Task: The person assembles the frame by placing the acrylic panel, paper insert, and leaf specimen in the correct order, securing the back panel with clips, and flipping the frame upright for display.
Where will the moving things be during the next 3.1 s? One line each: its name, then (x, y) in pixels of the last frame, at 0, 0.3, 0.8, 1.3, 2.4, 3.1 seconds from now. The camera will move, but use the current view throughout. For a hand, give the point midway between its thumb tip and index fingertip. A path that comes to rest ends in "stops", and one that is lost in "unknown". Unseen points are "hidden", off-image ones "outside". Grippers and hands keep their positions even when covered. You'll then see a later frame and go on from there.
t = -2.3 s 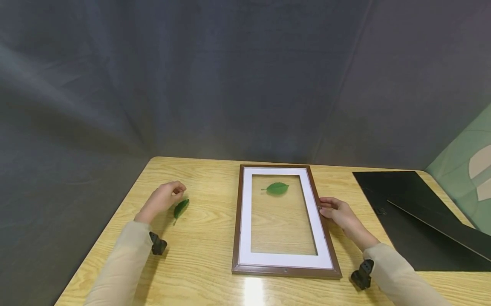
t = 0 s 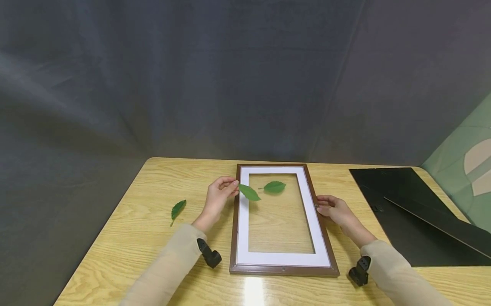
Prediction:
broad green leaf: (249, 193) (261, 197) (270, 199) (271, 202) (274, 203) (275, 204)
left hand: (243, 182) (252, 185) (261, 189) (264, 193) (264, 195) (255, 194)

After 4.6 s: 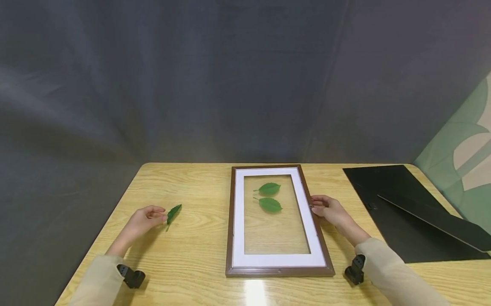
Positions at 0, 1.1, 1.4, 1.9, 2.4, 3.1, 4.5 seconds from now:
curled green leaf: (174, 213) (179, 209) (179, 208) (184, 205) (193, 193) (231, 193) (267, 212)

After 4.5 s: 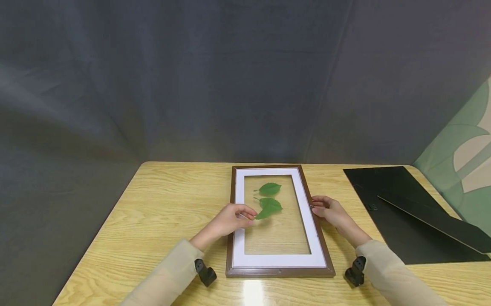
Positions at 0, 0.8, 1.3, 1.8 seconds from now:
curled green leaf: (268, 212) (268, 224) stops

